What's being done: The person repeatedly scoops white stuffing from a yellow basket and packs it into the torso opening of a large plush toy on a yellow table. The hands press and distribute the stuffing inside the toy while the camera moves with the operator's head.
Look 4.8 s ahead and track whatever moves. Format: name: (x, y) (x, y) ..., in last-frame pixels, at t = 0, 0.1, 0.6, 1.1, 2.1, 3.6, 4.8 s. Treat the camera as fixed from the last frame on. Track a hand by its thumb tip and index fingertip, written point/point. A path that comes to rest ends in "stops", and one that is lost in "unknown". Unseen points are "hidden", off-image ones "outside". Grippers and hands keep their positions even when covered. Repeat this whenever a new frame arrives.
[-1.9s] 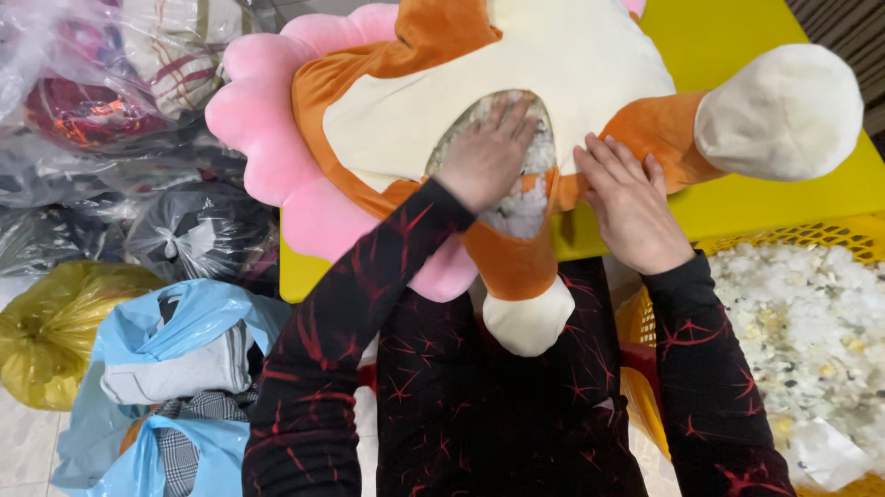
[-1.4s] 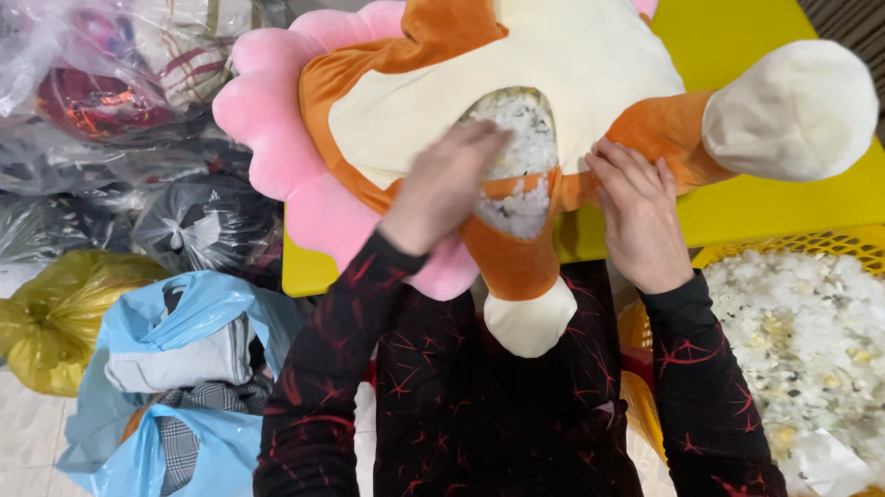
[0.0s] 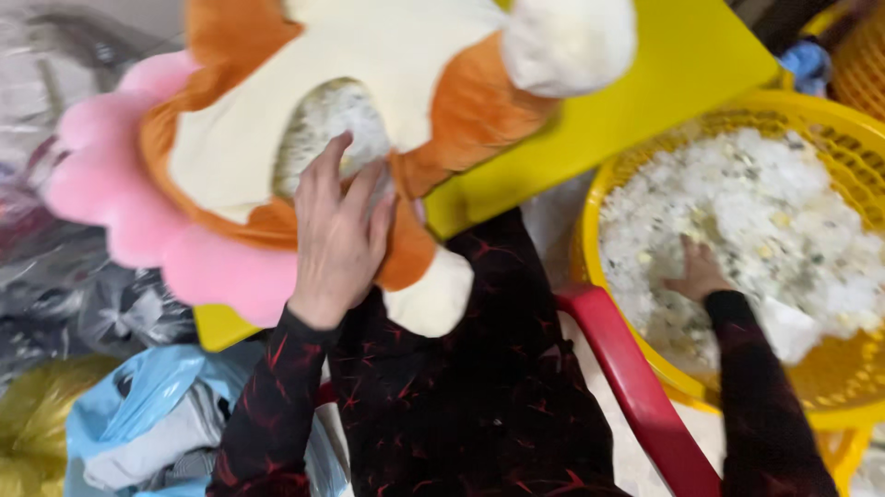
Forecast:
handful of white stuffing: hidden hidden hidden (700, 245) (505, 154) (326, 146) hidden
left hand: (387, 196)/(378, 161) (428, 217)/(426, 180) (563, 265)/(576, 233) (701, 278)/(707, 196) (487, 181)/(490, 148) (293, 203)/(305, 181) (372, 219)/(367, 190)
right hand: (649, 281)/(679, 220) (627, 284)/(671, 223) (623, 298)/(618, 271) (720, 245)/(722, 228) (675, 246)/(678, 218) (415, 169)/(379, 160) (422, 160)/(416, 160)

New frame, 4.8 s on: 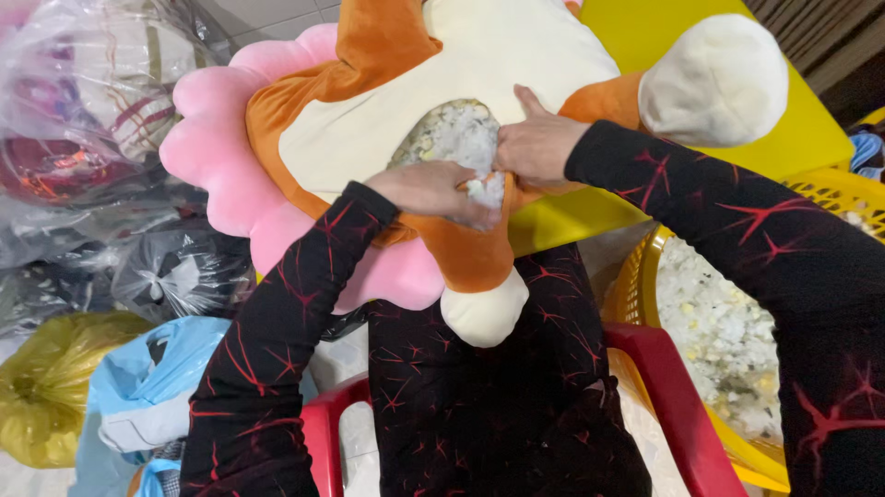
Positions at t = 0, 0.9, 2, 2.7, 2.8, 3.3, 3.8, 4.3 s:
orange and cream plush lion with pink mane: (442, 101) (457, 97) (436, 114) (426, 108) (430, 107) (434, 112) (447, 138) (442, 138)
left hand: (486, 219)/(473, 193) (550, 176)/(511, 81) (419, 138)/(365, 27) (391, 143)/(326, 62) (368, 112)/(313, 63) (305, 111)/(298, 96) (343, 84)/(327, 76) (291, 52)/(288, 52)
right hand: (523, 175)/(517, 173) (624, 164)/(611, 104) (449, 147)/(422, 17) (451, 120)/(434, 42) (430, 84)/(433, 31) (411, 31)/outside (450, 40)/outside (463, 48)/outside

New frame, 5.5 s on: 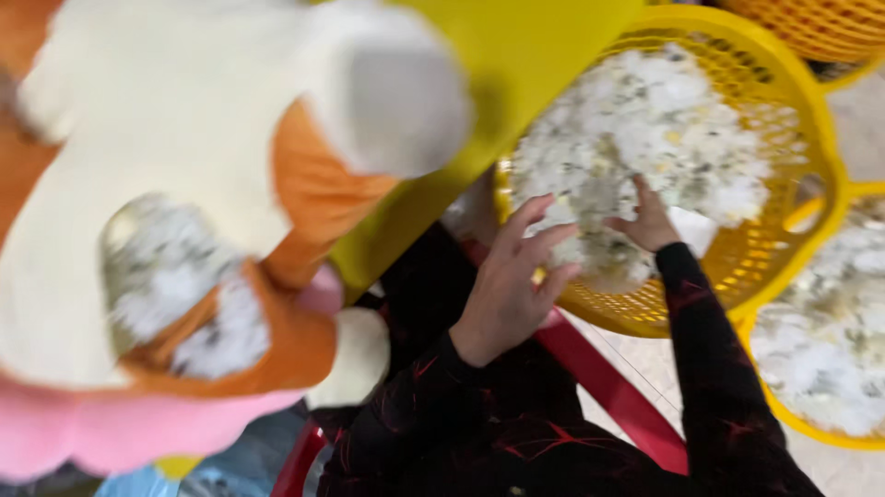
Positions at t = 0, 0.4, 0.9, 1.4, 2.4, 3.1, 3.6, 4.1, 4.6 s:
orange and cream plush lion with pink mane: (131, 200) (131, 200) (131, 200) (131, 200) (131, 200) (124, 208) (139, 205) (162, 206) (156, 195)
handful of white stuffing: hidden hidden (581, 223) (657, 218) (667, 192) (92, 288) (103, 289) (142, 282) (139, 272)
left hand: (579, 266)/(573, 221) (600, 267)/(595, 237) (601, 255)/(594, 228) (669, 274)/(661, 167) (644, 230)/(635, 188) (114, 330)/outside (114, 325)/(47, 289) (131, 350)/(133, 300) (149, 343)/(136, 307)
right hand: (603, 219)/(636, 171) (583, 156)/(613, 112) (583, 221)/(577, 204) (650, 238)/(667, 195) (674, 211)/(684, 180) (171, 291)/(100, 224) (180, 290)/(114, 288) (192, 280)/(158, 246) (284, 285)/(169, 259)

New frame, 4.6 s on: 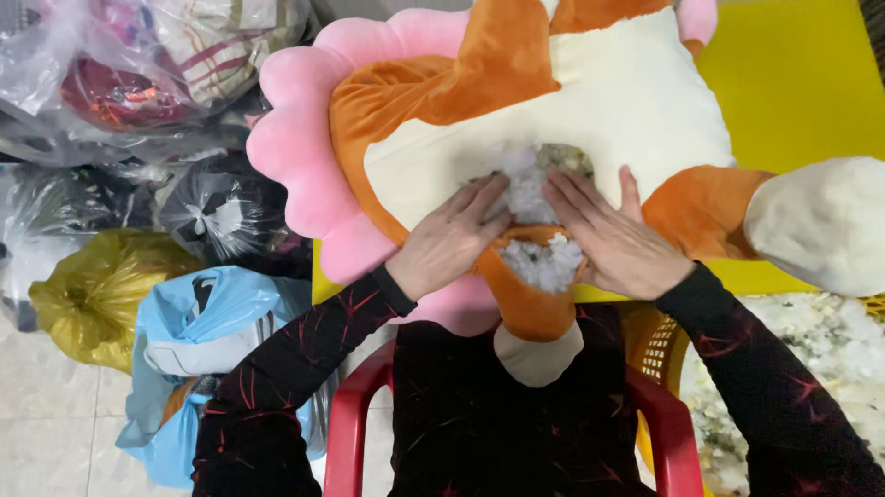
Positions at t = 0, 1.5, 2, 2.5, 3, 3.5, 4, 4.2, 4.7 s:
orange and cream plush lion with pink mane: (514, 142) (518, 149) (524, 155) (524, 154) (520, 163) (521, 160) (513, 163) (523, 169) (520, 165)
left hand: (487, 235)/(510, 207) (504, 239)/(503, 216) (493, 269)/(506, 240) (490, 274)/(475, 257) (481, 249)/(454, 238) (467, 247)/(505, 197) (533, 273)/(526, 230) (530, 265)/(518, 247) (542, 286)/(527, 253)
right hand: (585, 268)/(546, 193) (559, 241)/(548, 225) (550, 253)/(527, 217) (558, 250)/(537, 221) (578, 257)/(596, 236) (589, 271)/(560, 213) (590, 260)/(582, 233) (597, 259)/(607, 247) (592, 281)/(572, 227)

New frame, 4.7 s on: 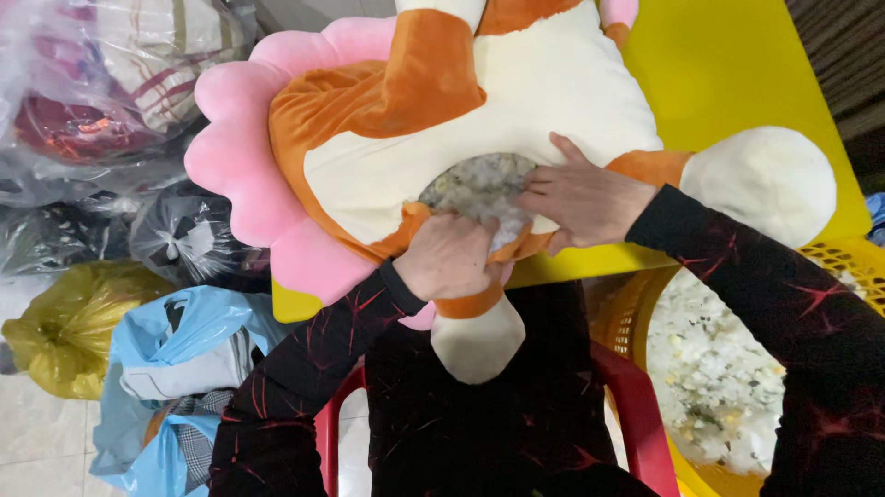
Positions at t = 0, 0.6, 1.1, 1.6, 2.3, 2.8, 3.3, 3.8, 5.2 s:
orange and cream plush lion with pink mane: (473, 152) (475, 159) (469, 145) (474, 138) (469, 132) (467, 136) (459, 108) stops
handful of white stuffing: hidden hidden hidden hidden hidden hidden hidden (643, 374) (866, 387)
left hand: (499, 267)/(483, 237) (495, 244)/(476, 218) (503, 248)/(487, 169) (471, 150)/(470, 55) (448, 156)/(442, 52) (511, 247)/(494, 237) (753, 417)/(763, 374) (749, 435)/(762, 407) (807, 390)/(785, 365)
right hand: (549, 257)/(525, 206) (546, 239)/(569, 210) (532, 225)/(511, 176) (494, 158)/(525, 58) (533, 162)/(546, 77) (685, 327)/(690, 298) (687, 366)/(750, 339) (643, 384)/(648, 374) (833, 397)/(874, 382)

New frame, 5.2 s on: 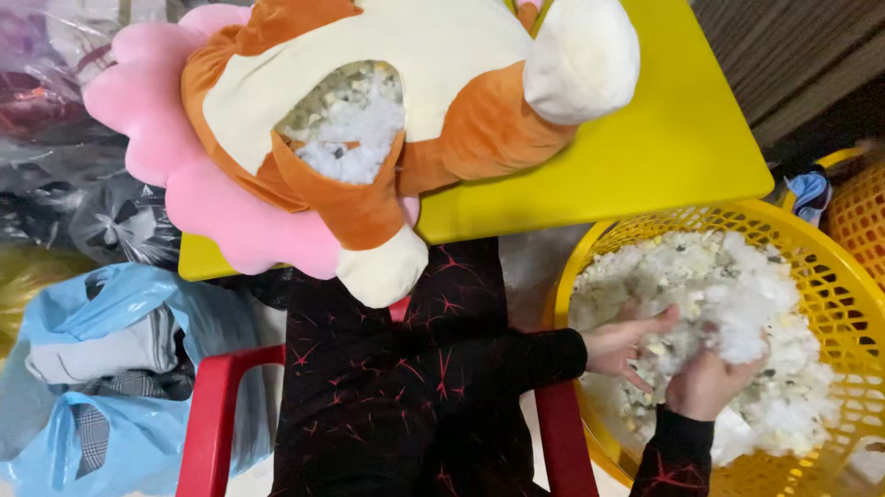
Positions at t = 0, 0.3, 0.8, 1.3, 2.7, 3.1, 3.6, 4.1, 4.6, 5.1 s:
orange and cream plush lion with pink mane: (343, 64) (343, 64) (343, 64) (343, 64) (344, 76) (335, 73) (356, 79) (334, 65) (347, 67) (325, 59)
handful of white stuffing: (733, 320) (678, 315) (725, 318) (372, 39) (325, 100) (314, 102) (336, 113) (305, 89) stops
left hand: (669, 318)/(672, 312) (676, 335)/(671, 334) (698, 336)/(685, 326) (324, 69)/(329, 28) (318, 155)/(311, 151) (297, 134)/(289, 100) (319, 104)/outside (237, 98)/(253, 38) (280, 176)/(305, 115) (205, 129)/(255, 102)
right hand: (705, 333)/(740, 316) (662, 356)/(693, 317) (779, 344)/(718, 303) (401, 43)/(402, 12) (351, 110)/(348, 110) (354, 105)/(335, 94) (377, 81)/outside (399, 105)/(356, 49) (400, 160)/(408, 136) (383, 137)/(356, 123)

